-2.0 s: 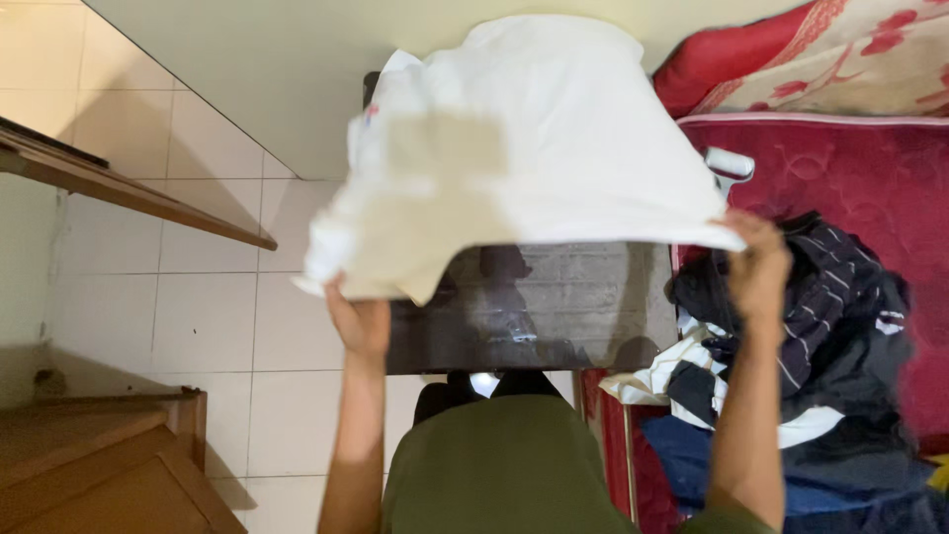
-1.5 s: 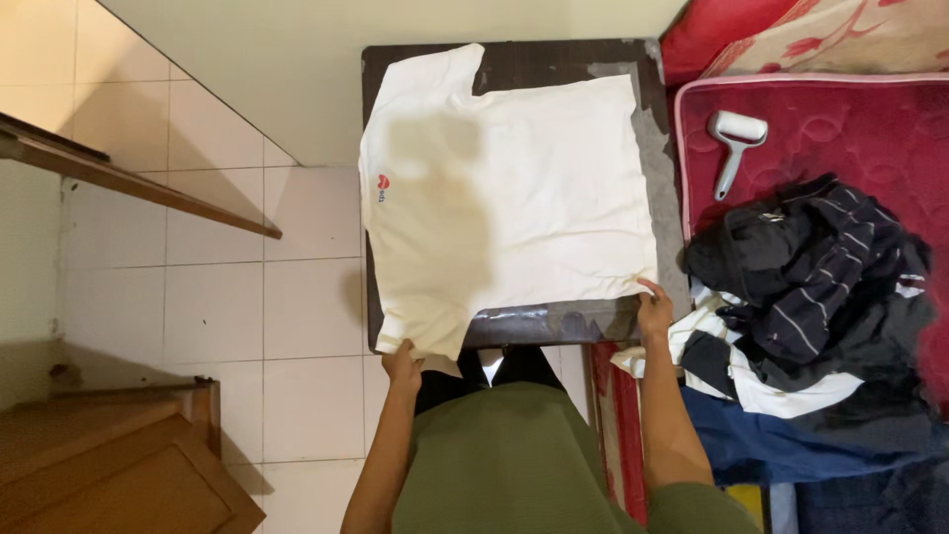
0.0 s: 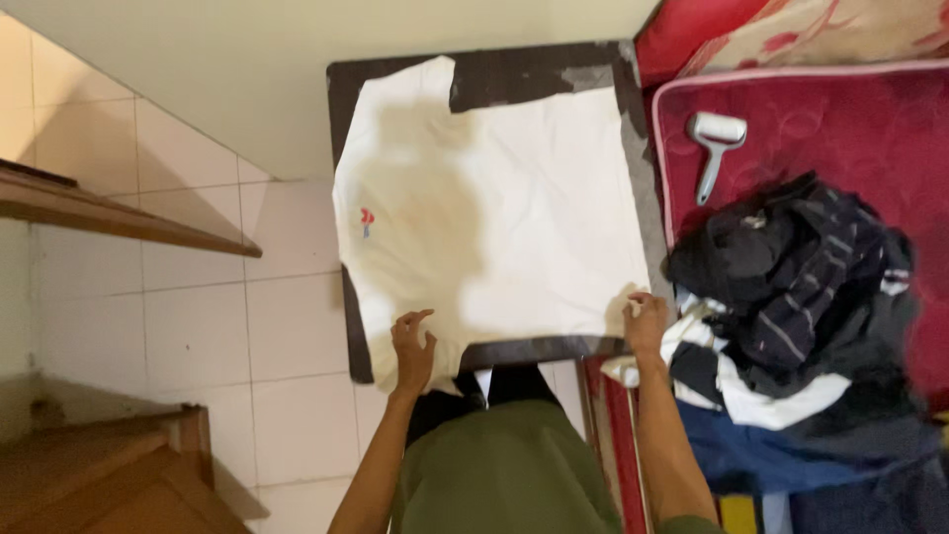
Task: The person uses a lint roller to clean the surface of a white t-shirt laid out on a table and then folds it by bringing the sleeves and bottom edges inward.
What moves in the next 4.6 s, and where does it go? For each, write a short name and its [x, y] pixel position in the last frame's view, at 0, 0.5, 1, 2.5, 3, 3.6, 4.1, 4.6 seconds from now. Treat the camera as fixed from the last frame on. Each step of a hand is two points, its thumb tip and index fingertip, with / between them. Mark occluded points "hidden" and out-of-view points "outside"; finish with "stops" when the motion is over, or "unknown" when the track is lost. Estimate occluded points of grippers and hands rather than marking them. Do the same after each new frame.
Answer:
white t-shirt: [492, 220] [485, 216] [485, 216] [464, 203] [475, 198] [486, 220] [485, 228] [490, 244]
left hand: [430, 336]/[431, 313] [422, 183]/[403, 159] [381, 136]/[364, 121] [389, 81]/[383, 64] [388, 69]/[382, 61] [387, 81]/[382, 71] [384, 157]/[386, 143] [386, 215]/[383, 199]
right hand: [625, 303]/[631, 294] [582, 150]/[587, 123] [541, 98]/[548, 82] [413, 69]/[414, 61] [469, 75]/[470, 65] [601, 89]/[616, 88] [615, 111]/[617, 119] [610, 149]/[614, 148]

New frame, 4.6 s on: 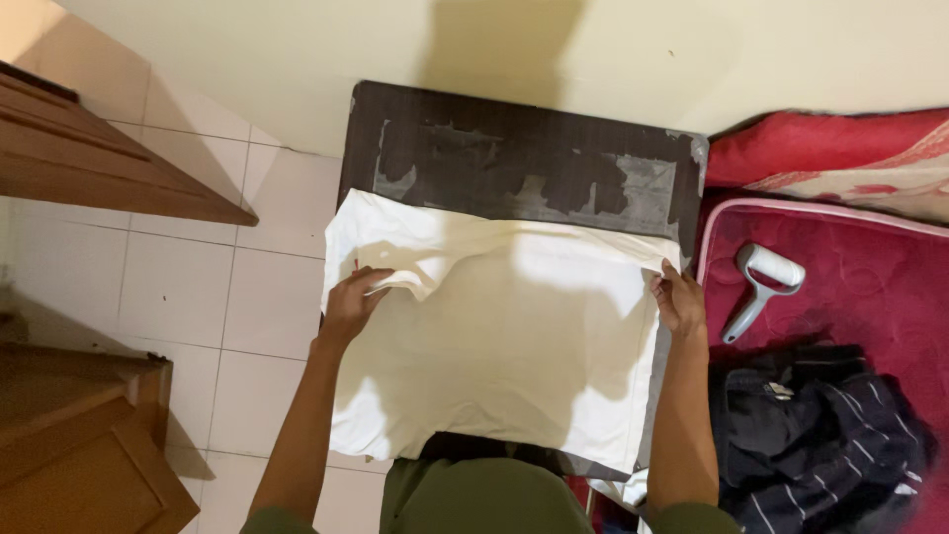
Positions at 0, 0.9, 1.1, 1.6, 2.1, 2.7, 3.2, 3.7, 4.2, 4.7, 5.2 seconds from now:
white t-shirt: [497, 326] [495, 334] [497, 336] [491, 328] [501, 335] [496, 344] [488, 340] [484, 342] [485, 339] [478, 326] [478, 327]
left hand: [389, 290]/[390, 272] [355, 210]/[352, 215] [355, 205]/[351, 209] [355, 222]/[330, 198] [351, 249]/[329, 229] [372, 325]/[353, 319] [357, 319]/[344, 304] [370, 279]/[365, 250] [380, 239]/[370, 206] [420, 242]/[414, 205] [481, 254]/[489, 231]
right hand: [659, 262]/[664, 257] [648, 286]/[652, 279] [650, 283]/[656, 284] [658, 265]/[673, 267] [613, 275]/[647, 257] [421, 319]/[436, 314] [432, 325]/[451, 314] [422, 303]/[443, 276] [513, 265]/[546, 242] [583, 271]/[630, 255] [577, 272]/[629, 253]

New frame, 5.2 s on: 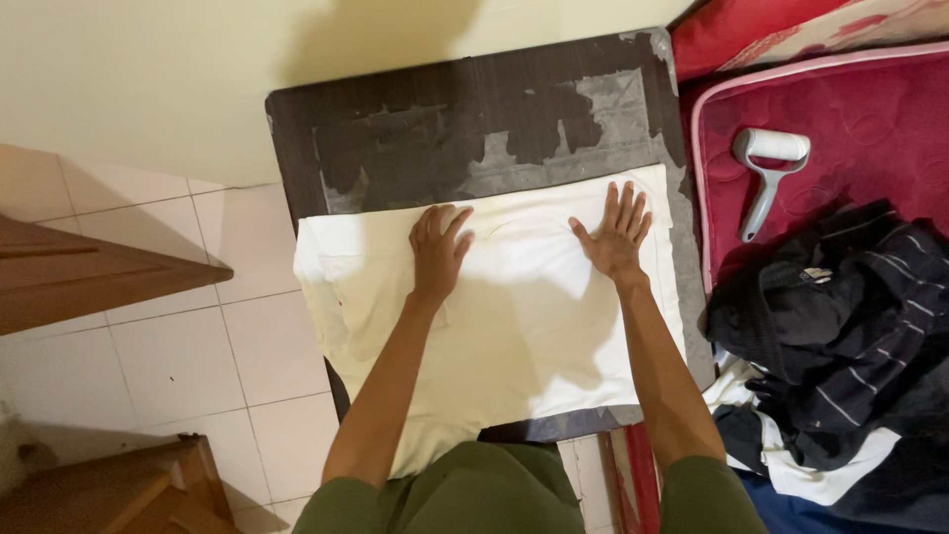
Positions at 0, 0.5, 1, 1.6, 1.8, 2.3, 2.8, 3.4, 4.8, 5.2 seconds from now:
left hand: [469, 240]/[469, 214] [498, 231]/[502, 202] [518, 240]/[516, 193] [338, 273]/[330, 245] [319, 297]/[306, 269] [367, 345]/[348, 320] [349, 316]/[350, 285] [340, 259]/[341, 250] [360, 265]/[351, 236] [378, 273]/[356, 233]
right hand: [571, 222]/[617, 184] [563, 231]/[617, 181] [591, 211]/[634, 180] [514, 269]/[515, 259] [408, 352]/[402, 335] [379, 362]/[374, 336] [395, 295]/[398, 285] [421, 244]/[432, 237] [404, 281]/[413, 254] [395, 275]/[412, 237]

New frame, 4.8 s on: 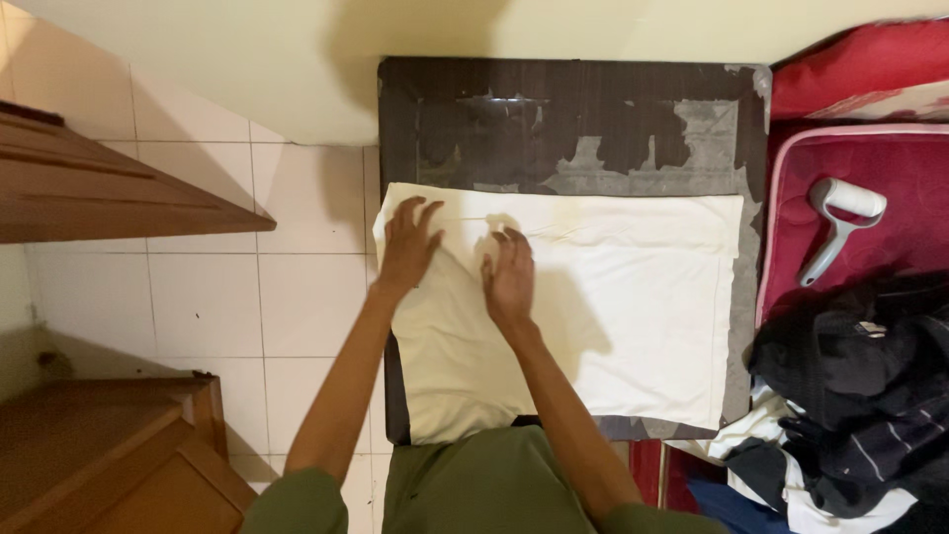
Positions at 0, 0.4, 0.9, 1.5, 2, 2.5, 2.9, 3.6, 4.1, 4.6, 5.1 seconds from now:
white t-shirt: [558, 306] [566, 307] [567, 315] [565, 314] [565, 316] [565, 327] [568, 328] [579, 333] [574, 294] [574, 270] [569, 261]
left hand: [441, 235]/[439, 205] [456, 246]/[445, 203] [398, 258]/[393, 233] [432, 421]/[395, 413] [453, 436]/[431, 434] [446, 446]/[454, 426] [451, 464]/[457, 437] [422, 439]/[432, 411] [412, 365]/[423, 346] [424, 297]/[440, 293] [429, 268]/[442, 273]
right hand: [487, 258]/[501, 234] [475, 251]/[501, 217] [525, 257]/[541, 230] [706, 405]/[733, 398] [701, 414]/[739, 409] [699, 423]/[732, 418] [697, 407]/[729, 409] [731, 414]/[743, 412] [733, 374]/[736, 360] [739, 317]/[741, 323] [729, 292]/[733, 298]

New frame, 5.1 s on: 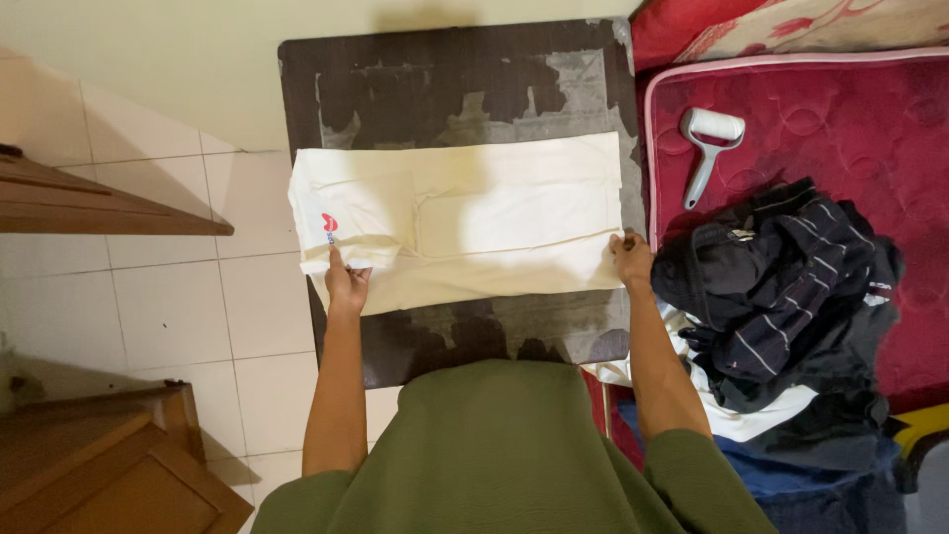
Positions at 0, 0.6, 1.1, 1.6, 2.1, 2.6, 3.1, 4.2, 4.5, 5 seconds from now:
left hand: [329, 241]/[346, 247] [323, 298]/[314, 293] [332, 319]/[327, 328] [322, 320]/[317, 318] [341, 336]/[335, 330] [335, 339]/[333, 336] [327, 331]/[327, 331] [315, 279]/[312, 271] [343, 217]/[334, 214] [322, 211]/[317, 210]
right hand: [610, 230]/[617, 237] [595, 279]/[610, 260] [575, 286]/[602, 259] [519, 268]/[525, 240] [337, 264]/[323, 236] [340, 236]/[344, 223] [353, 220]/[370, 210] [388, 238]/[394, 218] [384, 234]/[392, 214] [393, 212]/[408, 206]

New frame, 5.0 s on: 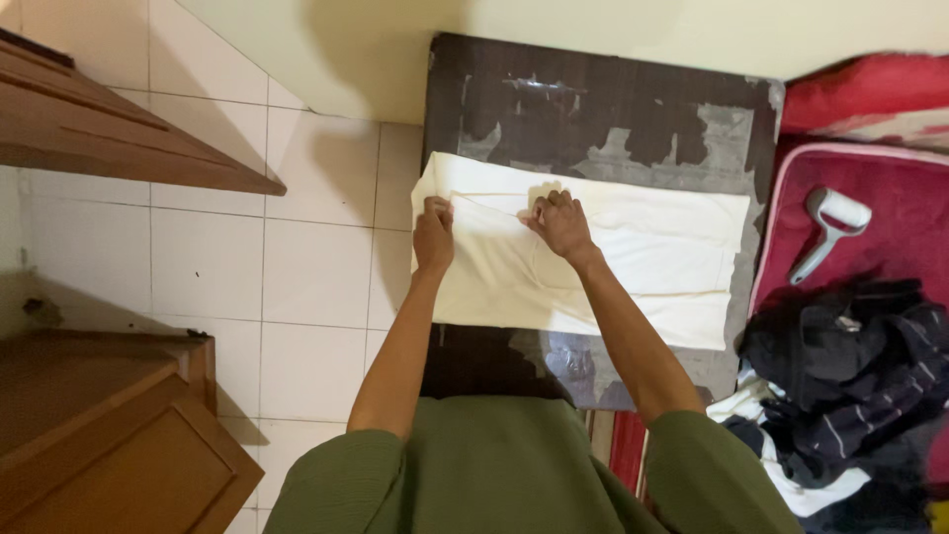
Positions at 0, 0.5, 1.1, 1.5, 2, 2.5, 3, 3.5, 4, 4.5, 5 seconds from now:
left hand: [452, 209]/[445, 206] [557, 287]/[559, 273] [571, 288]/[567, 272] [498, 307]/[472, 285] [506, 305]/[497, 280] [502, 293]/[502, 265] [489, 263]/[492, 235] [480, 231]/[476, 205] [459, 214]/[448, 188] [482, 215]/[476, 211] [465, 282]/[457, 251]
right hand: [526, 225]/[541, 222] [682, 284]/[687, 277] [703, 291]/[711, 286] [685, 326]/[713, 305] [790, 365]/[766, 370] [827, 405]/[785, 401] [797, 396]/[748, 384] [753, 248]/[698, 256] [529, 235]/[534, 221] [511, 227]/[516, 228] [520, 255]/[521, 254]

